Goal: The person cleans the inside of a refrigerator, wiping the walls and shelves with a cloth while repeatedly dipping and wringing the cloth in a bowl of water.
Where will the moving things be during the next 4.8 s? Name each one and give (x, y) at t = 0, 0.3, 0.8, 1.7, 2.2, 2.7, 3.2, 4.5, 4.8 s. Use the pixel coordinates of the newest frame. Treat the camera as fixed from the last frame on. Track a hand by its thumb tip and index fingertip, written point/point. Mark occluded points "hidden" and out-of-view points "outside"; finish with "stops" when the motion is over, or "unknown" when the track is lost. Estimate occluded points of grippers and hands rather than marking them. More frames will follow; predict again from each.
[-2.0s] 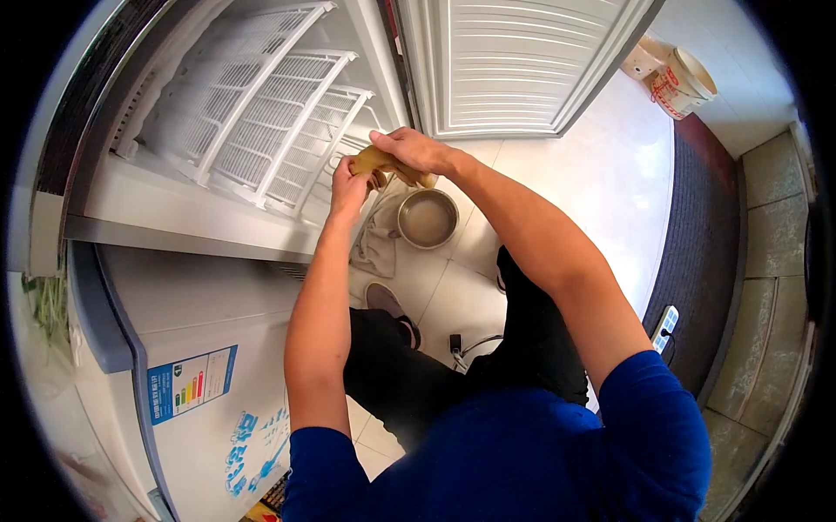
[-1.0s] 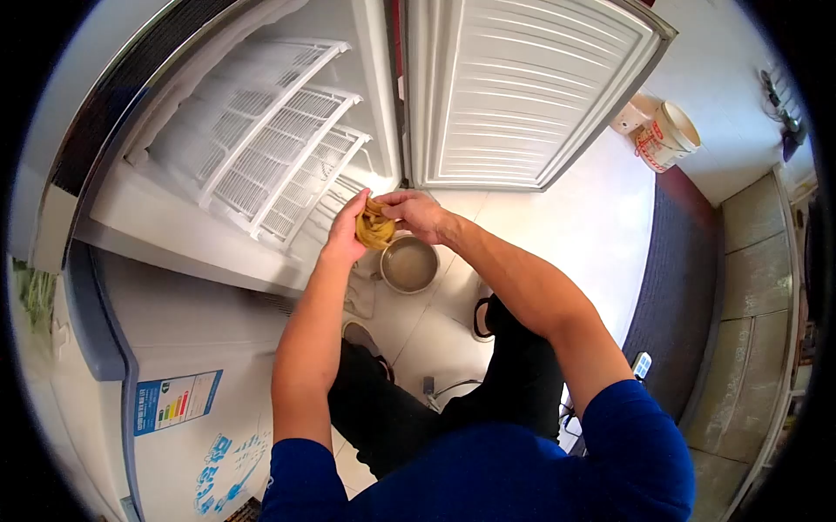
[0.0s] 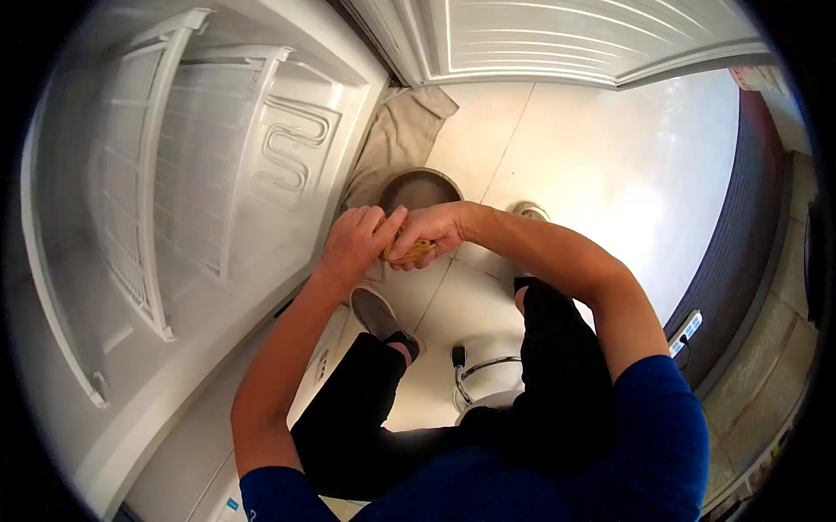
yellow cleaning cloth: (413, 251) (409, 225) (411, 220) (414, 208) (407, 223) (402, 225) (402, 231) (402, 234) (386, 229)
left hand: (385, 235)/(403, 210) (397, 213)/(395, 210) (406, 227)/(400, 225) (411, 226)/(409, 181) (400, 218)/(399, 215) (413, 239)/(404, 233) (417, 248)/(413, 240) (420, 244)/(412, 246) (394, 231)/(403, 225)
right hand: (390, 259)/(391, 261) (408, 249)/(414, 243) (418, 231)/(417, 220) (416, 237)/(414, 227) (414, 246)/(421, 244) (417, 237)/(415, 225) (412, 229)/(413, 218) (408, 227)/(406, 217) (393, 215)/(387, 202)

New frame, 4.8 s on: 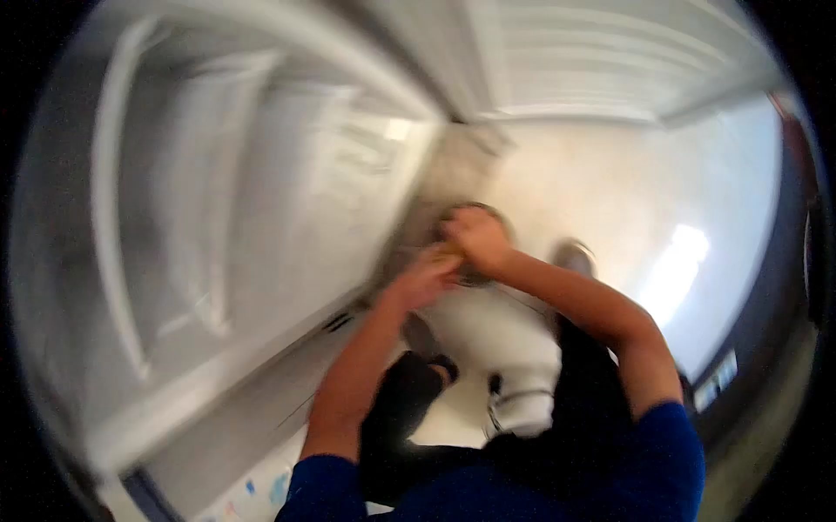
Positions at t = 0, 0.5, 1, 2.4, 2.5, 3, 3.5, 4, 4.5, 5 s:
yellow cleaning cloth: (447, 254) (427, 261) (345, 326) (164, 413) (169, 413) (156, 418) (189, 411) (103, 88) (122, 99) (100, 104)
left hand: (454, 257)/(463, 253) (403, 232)/(389, 211) (317, 323)/(321, 283) (313, 292)/(332, 294) (370, 291)/(394, 291) (415, 400)/(406, 367) (467, 388)/(478, 358) (446, 394)/(445, 378) (469, 398)/(473, 374) (451, 381)/(450, 345)
right hand: (454, 242)/(450, 231) (412, 276)/(434, 235) (335, 353)/(343, 310) (184, 420)/(139, 401) (188, 420)/(139, 396) (167, 420)/(120, 401) (206, 405)/(152, 404) (101, 64)/(80, 77) (111, 81)/(100, 63) (104, 89)/(96, 70)

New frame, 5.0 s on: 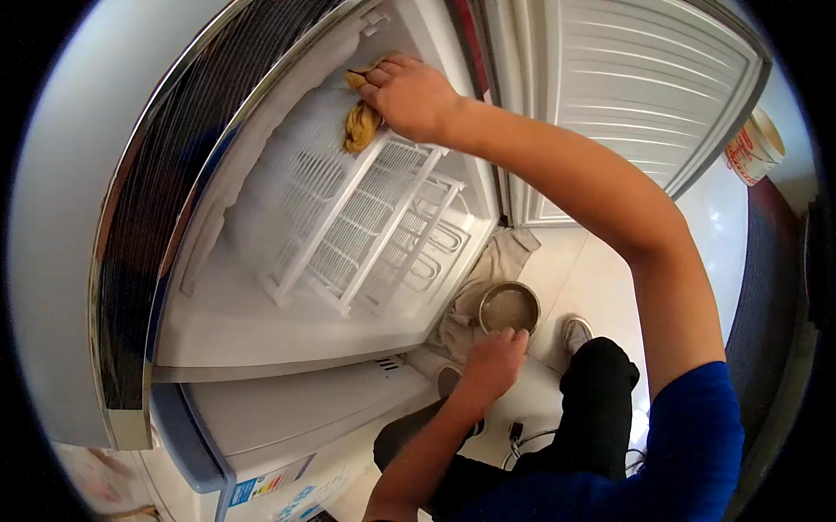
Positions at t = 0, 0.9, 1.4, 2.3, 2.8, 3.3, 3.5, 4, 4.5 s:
yellow cleaning cloth: (363, 111) (285, 170) (246, 207) hidden hidden (306, 225) (371, 220) (336, 260) (274, 237)
left hand: (521, 355)/(520, 331) (500, 360)/(499, 351) (492, 373)/(487, 356) (483, 378)/(485, 374) (498, 364)/(498, 360) (475, 387)/(472, 365) (480, 381)/(475, 362) (487, 391)/(483, 379) (495, 397)/(495, 391)
right hand: (378, 106)/(368, 88) (329, 107)/(330, 94) (272, 214)/(276, 202) (241, 209)/(238, 212) (232, 222)/(232, 221) (313, 210)/(289, 208) (389, 206)/(358, 194) (340, 264)/(327, 256) (254, 233)/(250, 235)

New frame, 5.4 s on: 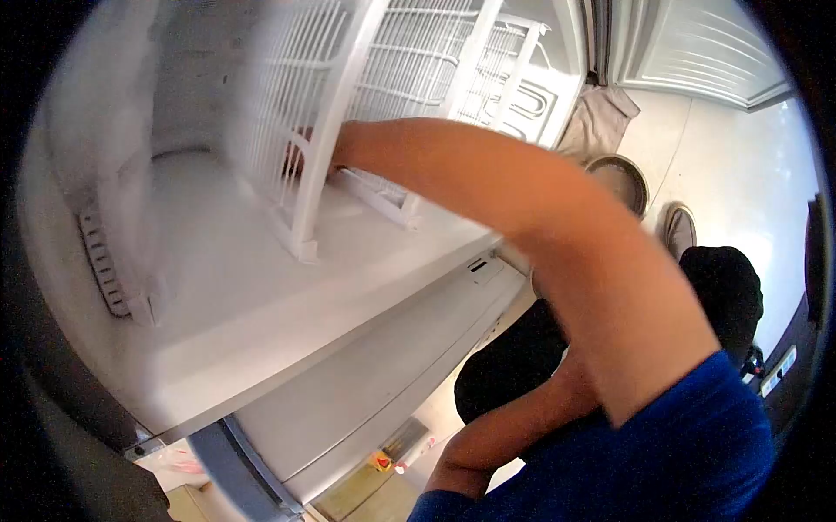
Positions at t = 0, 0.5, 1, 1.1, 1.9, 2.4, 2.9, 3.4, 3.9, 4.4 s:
yellow cleaning cloth: (293, 163) (343, 206) (442, 12) outside outside outside outside outside (635, 85) (577, 88)
left hand: (643, 333)/(644, 312) (632, 313)/(631, 291) (595, 239)/(578, 203) (593, 244)/(572, 212) (640, 284)/(627, 248) (619, 287)/(613, 257) (644, 272)/(636, 247) (643, 286)/(634, 247) (649, 274)/(637, 253) (554, 235)/(538, 213)
right hand: (298, 175)/(302, 170) (388, 217)/(388, 211) outside outside outside outside outside outside (640, 41)/(607, 42) (576, 72)/(556, 67)

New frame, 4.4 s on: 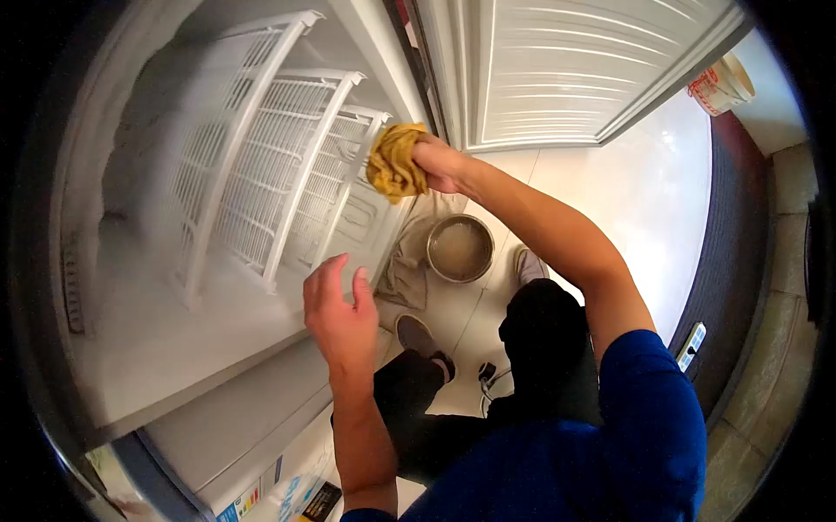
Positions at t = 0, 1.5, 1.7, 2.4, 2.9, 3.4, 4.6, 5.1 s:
yellow cleaning cloth: (396, 162) (353, 115) (357, 115) (357, 111) (363, 115) (279, 116) (315, 105) (351, 111)
left hand: (364, 273)/(349, 258) (346, 110)/(327, 104) (360, 124)/(333, 108) (358, 110)/(347, 102) (362, 118)/(347, 104) (302, 115)/(290, 111) (332, 100)/(327, 92) (323, 97)/(320, 96)
right hand: (393, 149)/(381, 147) (524, 207)/(515, 203) (514, 205)/(506, 200) (510, 212)/(503, 210) (516, 212)/(508, 209) (524, 212)/(517, 210) (514, 218)/(507, 216) (515, 219)/(508, 218)

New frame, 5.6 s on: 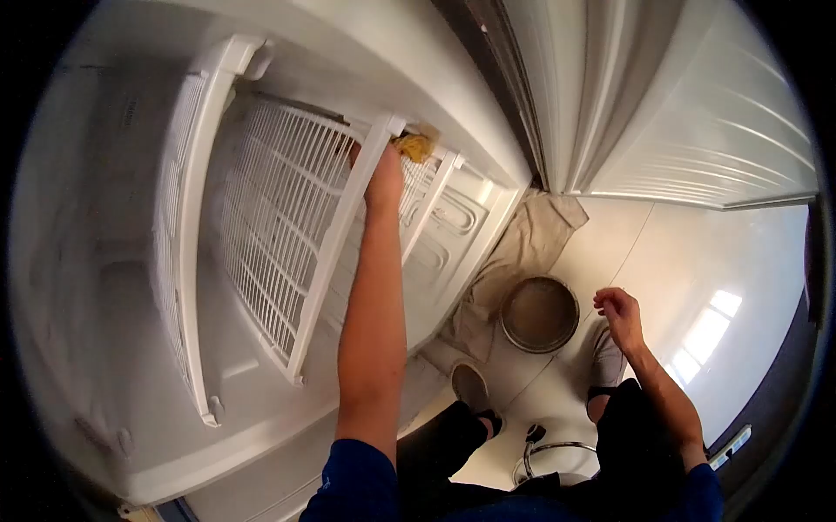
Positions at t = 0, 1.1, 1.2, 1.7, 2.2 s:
yellow cleaning cloth: (411, 145) (371, 232) (341, 293) (280, 322) (267, 305)
left hand: (384, 130)/(377, 129) (472, 488)/(477, 452) (463, 484)/(470, 447) (458, 493)/(462, 450) (471, 480)/(468, 443)
right hand: (606, 300)/(598, 297) (333, 272)/(329, 259) (310, 301)/(309, 290) (257, 319)/(250, 298) (269, 312)/(266, 305)

